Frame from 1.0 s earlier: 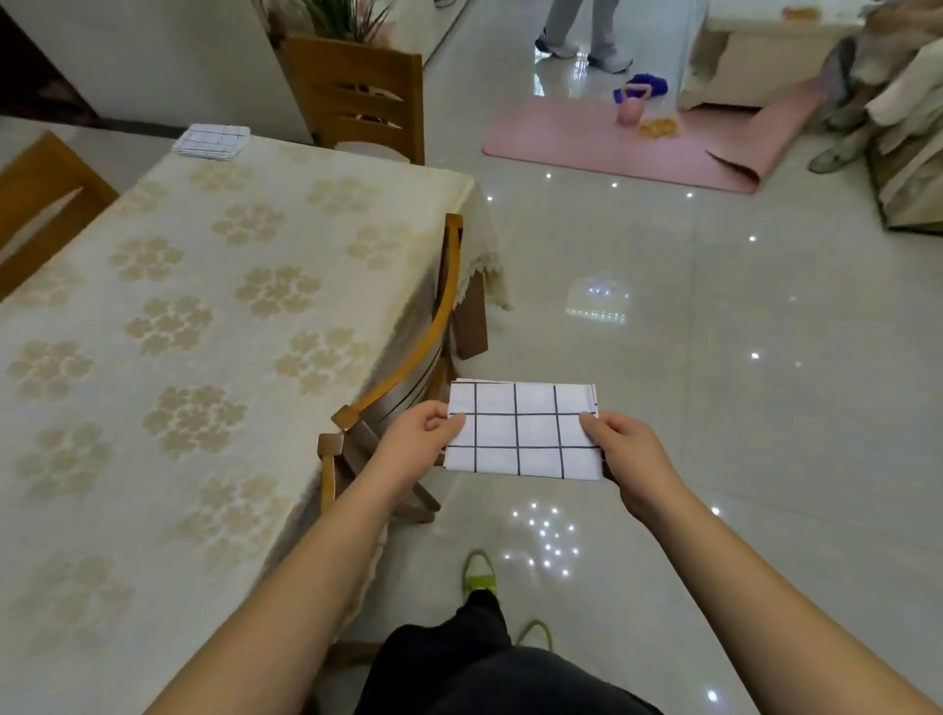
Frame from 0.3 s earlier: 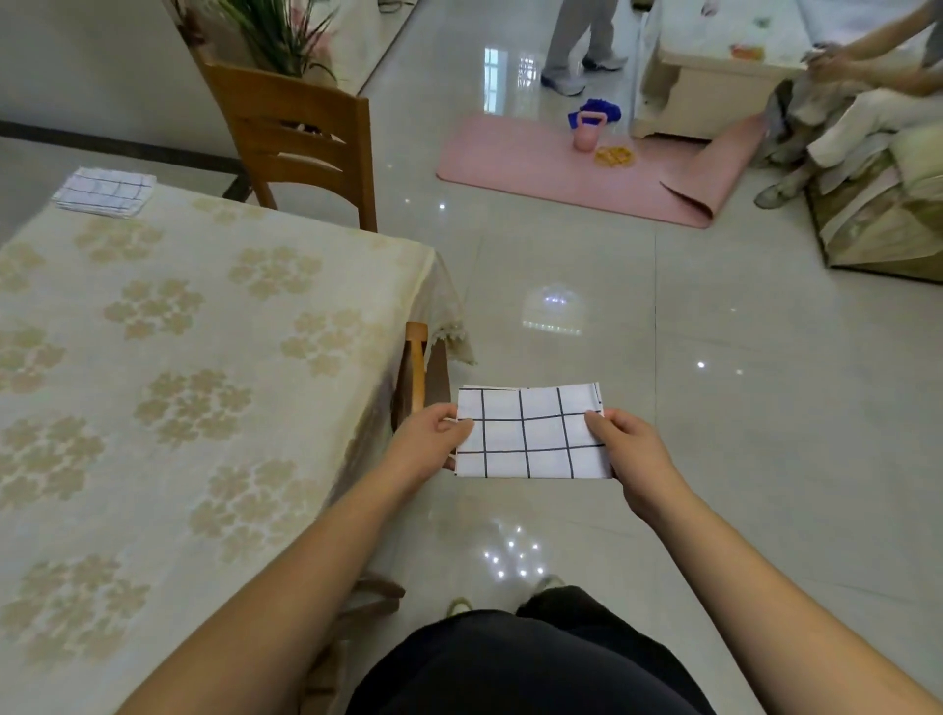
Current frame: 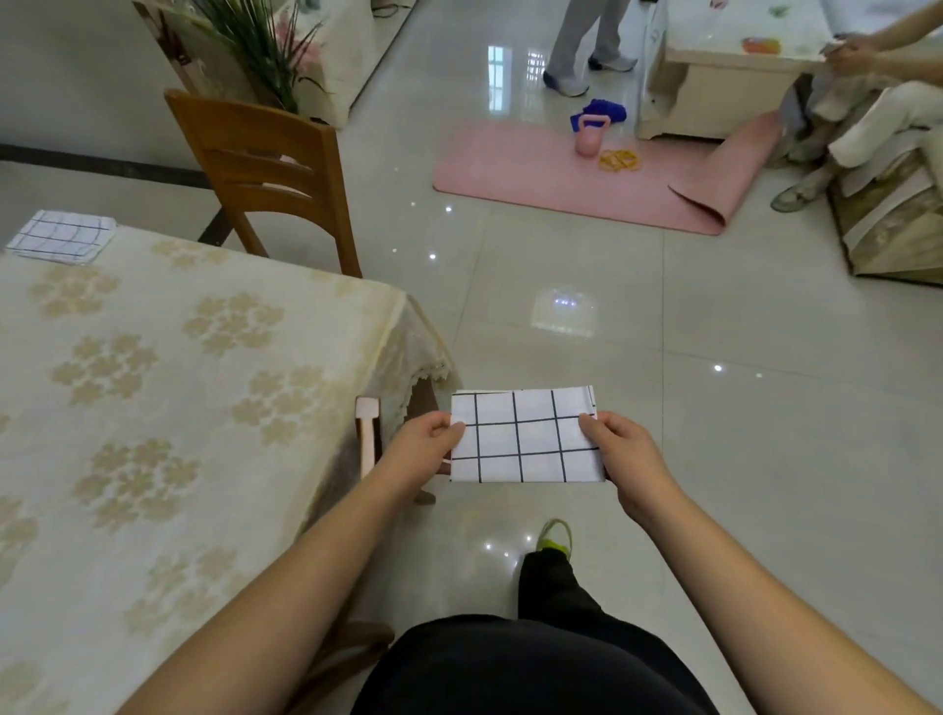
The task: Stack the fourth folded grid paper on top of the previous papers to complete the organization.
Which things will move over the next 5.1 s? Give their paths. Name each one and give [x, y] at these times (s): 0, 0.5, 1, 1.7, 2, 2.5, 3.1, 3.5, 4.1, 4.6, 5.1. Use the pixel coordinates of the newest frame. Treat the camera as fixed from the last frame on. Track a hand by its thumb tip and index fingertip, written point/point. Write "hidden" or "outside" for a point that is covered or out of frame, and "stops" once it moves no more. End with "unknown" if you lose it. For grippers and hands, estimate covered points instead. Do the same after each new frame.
folded white grid paper: [525, 435] [551, 305] [479, 203] [432, 97] [406, 73] [318, 61] [233, 51] [186, 40] [97, 83] [65, 142] [43, 178]
left hand: [464, 423]/[467, 438] [497, 302]/[500, 309] [435, 201]/[436, 204] [394, 98]/[398, 105] [371, 79]/[375, 87] [288, 73]/[292, 75] [207, 59]/[212, 63] [168, 54]/[173, 57] [94, 102]/[101, 102] [78, 156]/[91, 163] [63, 183]/[70, 186]
right hand: [581, 420]/[573, 434] [595, 289]/[590, 301] [516, 186]/[516, 195] [457, 76]/[455, 83] [427, 50]/[425, 55] [333, 41]/[334, 44] [236, 33]/[241, 41] [181, 24]/[183, 25] [78, 63]/[80, 70] [34, 132]/[38, 134] [4, 178]/[13, 182]

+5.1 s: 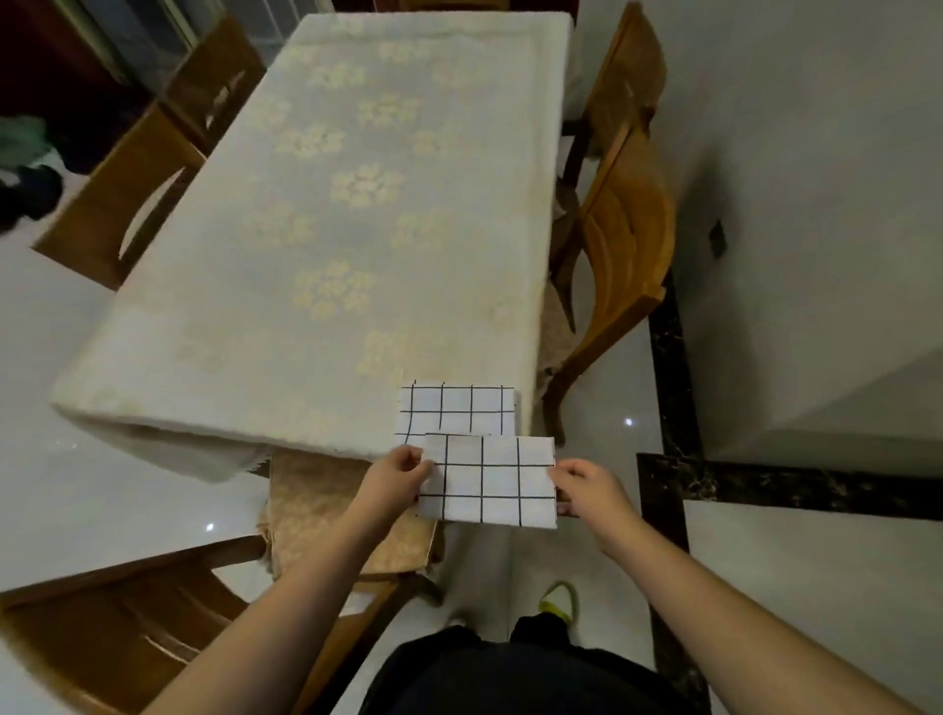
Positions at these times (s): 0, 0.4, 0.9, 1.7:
folded white grid paper: [488, 479] [466, 427] [450, 418] [460, 426]
left hand: [433, 461]/[433, 466] [414, 408]/[414, 415] [399, 398]/[393, 400] [448, 439]/[448, 398]
right hand: [550, 470]/[543, 473] [522, 416]/[525, 414] [504, 401]/[509, 404] [470, 430]/[487, 395]

